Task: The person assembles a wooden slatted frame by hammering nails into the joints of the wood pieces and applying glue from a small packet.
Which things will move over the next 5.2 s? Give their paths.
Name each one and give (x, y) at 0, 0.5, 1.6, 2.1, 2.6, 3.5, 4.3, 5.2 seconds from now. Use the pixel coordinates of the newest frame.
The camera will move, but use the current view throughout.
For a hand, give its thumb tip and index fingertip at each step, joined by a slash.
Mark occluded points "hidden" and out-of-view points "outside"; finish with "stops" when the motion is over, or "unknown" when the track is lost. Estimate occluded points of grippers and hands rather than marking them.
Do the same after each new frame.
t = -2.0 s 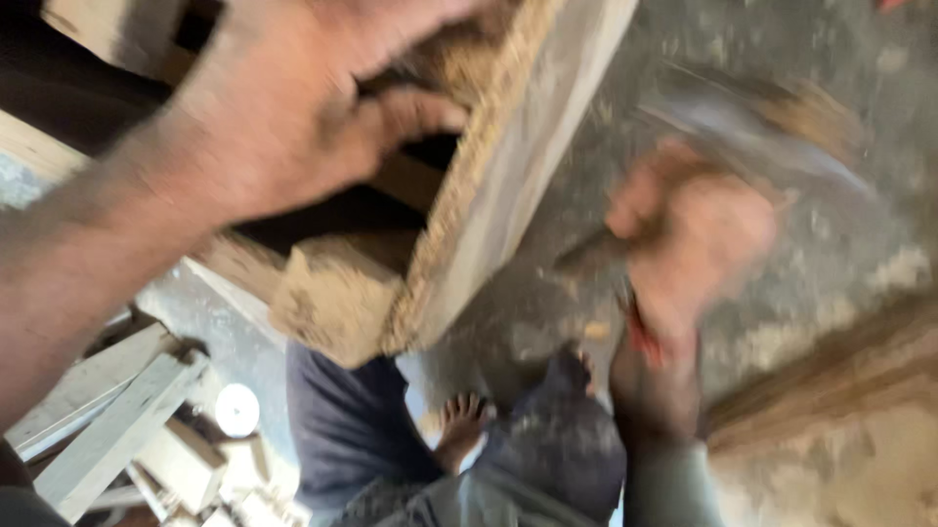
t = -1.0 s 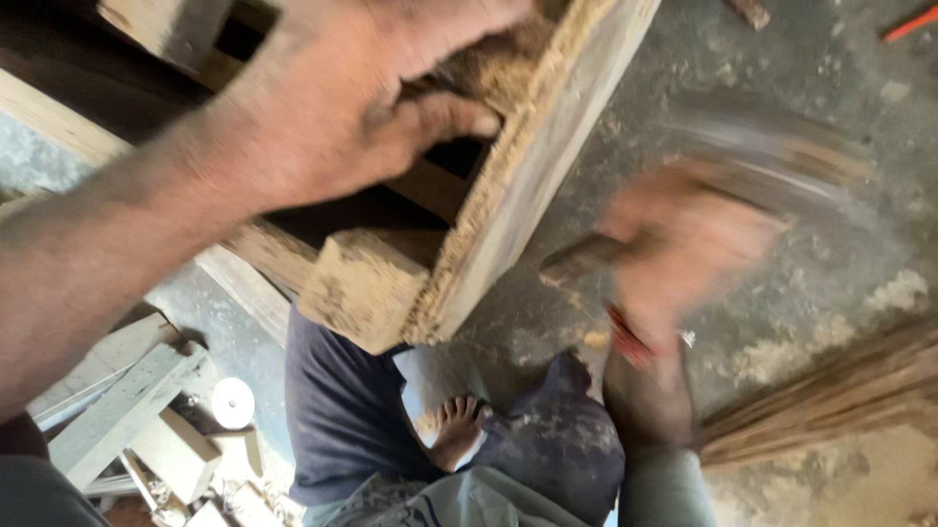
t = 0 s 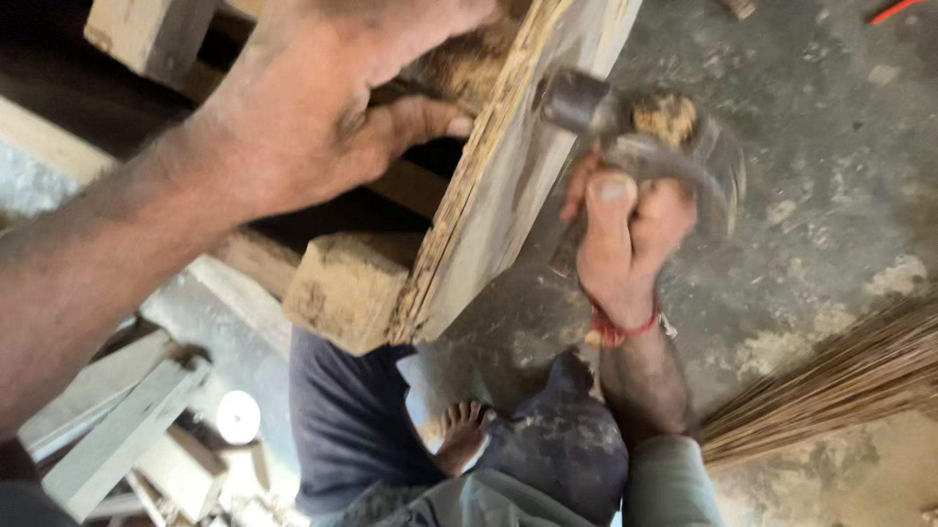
claw hammer with wooden handle: (645, 146) (710, 222) (693, 284) (700, 362) (709, 485) (585, 401) (592, 393) (604, 367)
left hand: (471, 135)/(500, 21) (468, 142)/(489, 31) (398, 95)/(406, 2) (332, 6)/outside outside outside outside (54, 3)/outside
right hand: (621, 187)/(584, 207) (630, 189)/(608, 187) (681, 306)/(699, 287) (636, 459)/(638, 461) (678, 465)/(684, 472) (549, 398)/(572, 414) (551, 391)/(577, 411) (560, 370)/(590, 375)

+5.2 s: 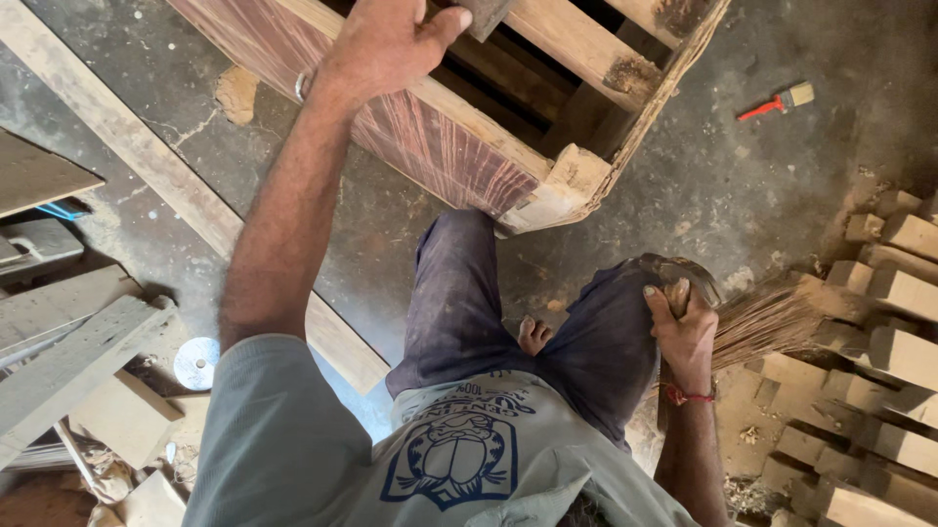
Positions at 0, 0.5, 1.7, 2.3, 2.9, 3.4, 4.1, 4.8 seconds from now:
claw hammer with wooden handle: (677, 287) (665, 283) (676, 269) (636, 306) (599, 295) (654, 236) (595, 152) (580, 40)
left hand: (454, 21)/(443, 16) (493, 35)/outside outside (406, 44)/(386, 19) (401, 118)/(402, 112) (439, 130)/(437, 101) outside outside
right hand: (650, 291)/(663, 295) (638, 286)/(652, 301) (649, 272)/(657, 288) (610, 312)/(630, 296) (573, 311)/(594, 299) (625, 245)/(637, 228) (573, 178)/(579, 171) (557, 62)/(564, 64)

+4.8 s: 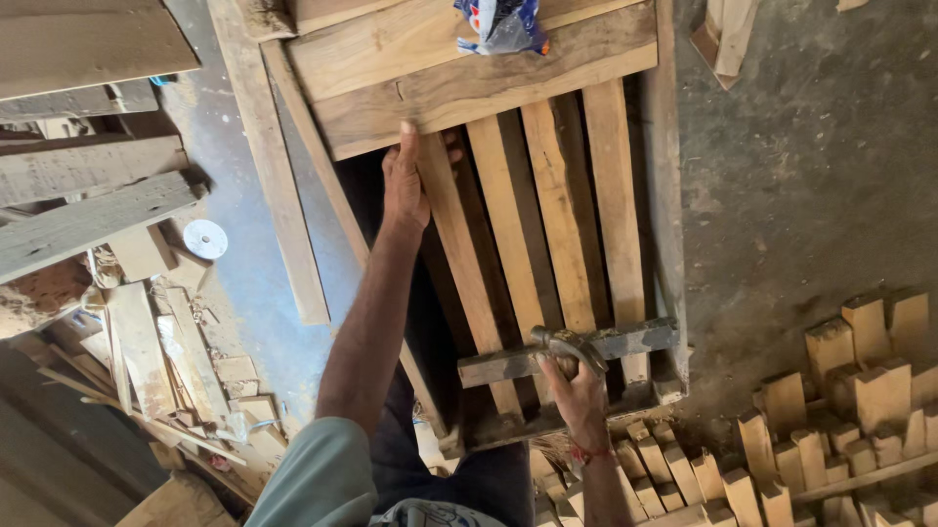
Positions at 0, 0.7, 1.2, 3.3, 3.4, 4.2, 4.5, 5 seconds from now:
claw hammer with wooden handle: (567, 353) (566, 353) (569, 351) (575, 344) (576, 343) (589, 340) stops
left hand: (407, 126)/(433, 130) (550, 159)/(558, 127) (569, 42)/(593, 1) unknown
right hand: (547, 356)/(552, 353) (543, 352)/(549, 346) (545, 354)/(551, 347) (552, 342)/(557, 337) (552, 342)/(559, 337) (562, 337)/(569, 334) (568, 342)/(573, 339) (567, 347)/(570, 348)

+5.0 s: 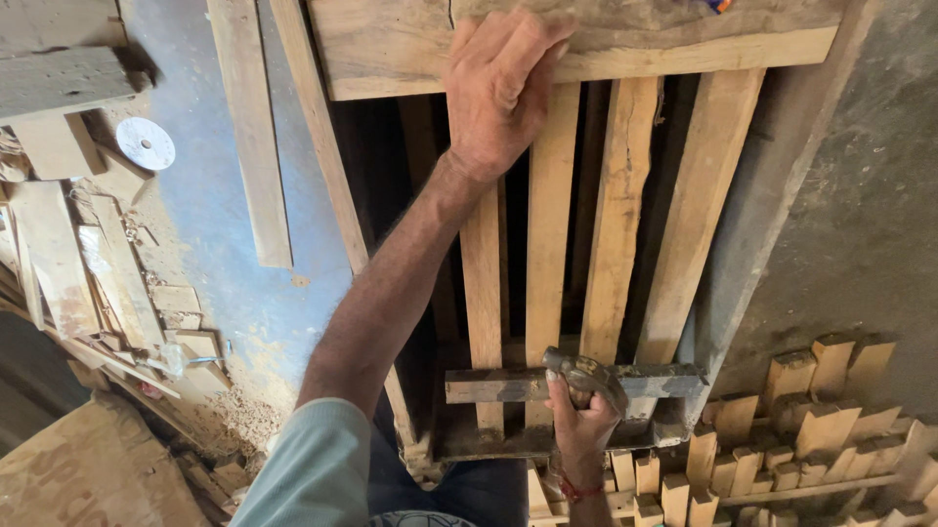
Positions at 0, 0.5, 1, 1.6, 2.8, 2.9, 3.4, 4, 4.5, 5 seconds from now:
claw hammer with wooden handle: (583, 381) (653, 245) (640, 64) (683, 187) (640, 201) (587, 174) (608, 182) (588, 167) (572, 145) (621, 163)
left hand: (560, 30)/(570, 18) (564, 31)/outside (555, 22)/outside (545, 129)/(495, 71) (491, 136)/(549, 123) (488, 139)/(551, 122) (484, 132)/(542, 108) stops
right hand: (558, 376)/(562, 376) (622, 302)/(648, 262) (639, 163)/(655, 98) (658, 268)/(701, 207) (610, 252)/(637, 217) (595, 239)/(614, 206) (600, 239)/(607, 211) (593, 210)/(594, 175) (599, 217)/(600, 183) (582, 204)/(576, 166)

